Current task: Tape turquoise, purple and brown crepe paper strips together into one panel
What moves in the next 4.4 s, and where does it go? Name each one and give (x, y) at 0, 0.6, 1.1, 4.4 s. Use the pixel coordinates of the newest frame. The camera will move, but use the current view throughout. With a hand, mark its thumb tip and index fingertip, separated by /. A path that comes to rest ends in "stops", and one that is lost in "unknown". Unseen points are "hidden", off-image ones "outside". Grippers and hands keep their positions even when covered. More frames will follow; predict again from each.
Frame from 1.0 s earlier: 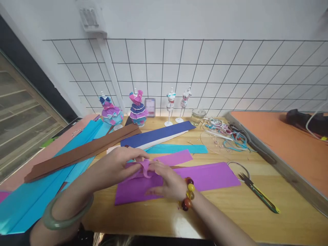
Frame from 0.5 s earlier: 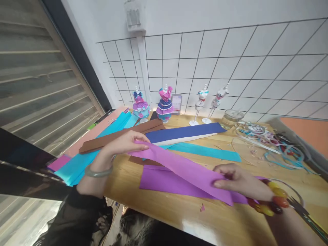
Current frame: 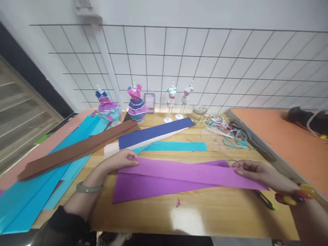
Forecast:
narrow purple crepe paper strip: (189, 172) (167, 157) (162, 156) (173, 161)
left hand: (141, 164)/(137, 166) (124, 158)/(122, 161) (124, 159)/(120, 162) (131, 157)/(132, 154)
right hand: (235, 171)/(235, 171) (210, 151)/(209, 151) (204, 147)/(207, 151) (220, 155)/(223, 159)

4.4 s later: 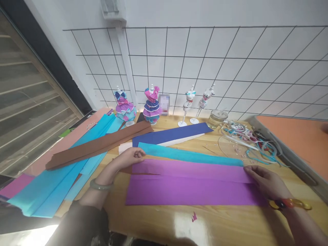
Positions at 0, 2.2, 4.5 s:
wide folded purple crepe paper sheet: (194, 192) (195, 186) (86, 151)
left hand: (145, 160)/(145, 157) (150, 189)/(159, 187) (109, 159)/(108, 159)
right hand: (244, 169)/(246, 173) (260, 211)/(244, 192) (216, 188)/(210, 183)

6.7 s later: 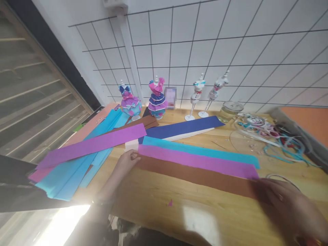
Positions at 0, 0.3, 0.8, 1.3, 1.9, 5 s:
brown crepe paper strip: (192, 175) (191, 173) (193, 172) (192, 174) (194, 173) (184, 188)
left hand: (140, 158)/(139, 154) (140, 159)/(138, 154) (140, 158)/(138, 156) (140, 157)/(137, 154) (141, 157)/(137, 153) (174, 206)/(169, 207)

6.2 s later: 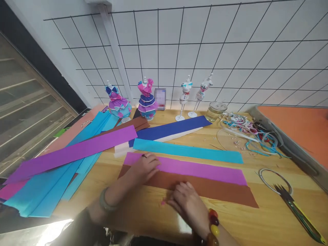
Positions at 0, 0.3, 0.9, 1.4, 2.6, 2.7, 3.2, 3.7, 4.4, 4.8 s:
narrow purple crepe paper strip: (183, 168) (182, 176) stops
turquoise crepe paper strip: (186, 151) (186, 151) (184, 154) (184, 157) (183, 162) (183, 162) (182, 163) (180, 162) (179, 160) (179, 160)
left hand: (158, 168)/(160, 166) (153, 155)/(157, 151) (158, 170)/(161, 156) (152, 179)/(155, 160) (145, 178)/(145, 161) (147, 176)/(146, 160) (161, 179)/(160, 160) unknown
right hand: (168, 199)/(174, 201) (222, 166)/(221, 169) (225, 176)/(219, 167) (225, 188)/(220, 171) (226, 188)/(224, 169) (227, 185)/(224, 168) (211, 179)/(208, 163) (217, 174)/(217, 161) (216, 172)/(218, 160) (221, 175)/(222, 162)

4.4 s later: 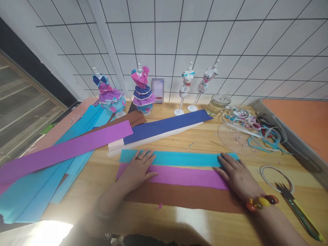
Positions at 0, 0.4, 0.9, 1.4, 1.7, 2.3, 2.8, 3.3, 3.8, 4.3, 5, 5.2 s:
right hand: (217, 171)/(218, 158) (221, 174)/(223, 159) (222, 172)/(224, 158) (224, 173)/(225, 160) (226, 173)/(226, 158) (219, 172)/(222, 158) (177, 177)/(180, 157) (219, 169)/(227, 157) (240, 175)/(235, 169) (239, 176)/(232, 175) (243, 180)/(236, 177) (245, 181)/(238, 181)

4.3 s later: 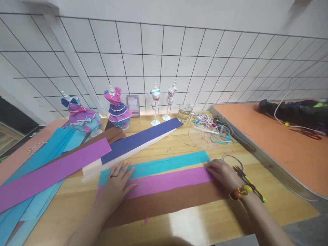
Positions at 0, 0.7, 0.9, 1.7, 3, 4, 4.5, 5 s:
narrow purple crepe paper strip: (162, 182) (161, 183) (161, 183) (165, 187) (166, 200) stops
left hand: (135, 184)/(134, 168) (136, 185)/(136, 177) (135, 185)/(136, 179) (132, 185)/(132, 188) (141, 193)/(141, 176) (144, 193)/(146, 175) (143, 192)/(146, 175) (141, 189)/(144, 173)
right hand: (208, 168)/(205, 169) (212, 171)/(208, 170) (212, 171)/(209, 173) (223, 172)/(220, 172) (204, 173)/(200, 163) (202, 169)/(202, 161) (202, 168)/(202, 158) (233, 156)/(233, 156)

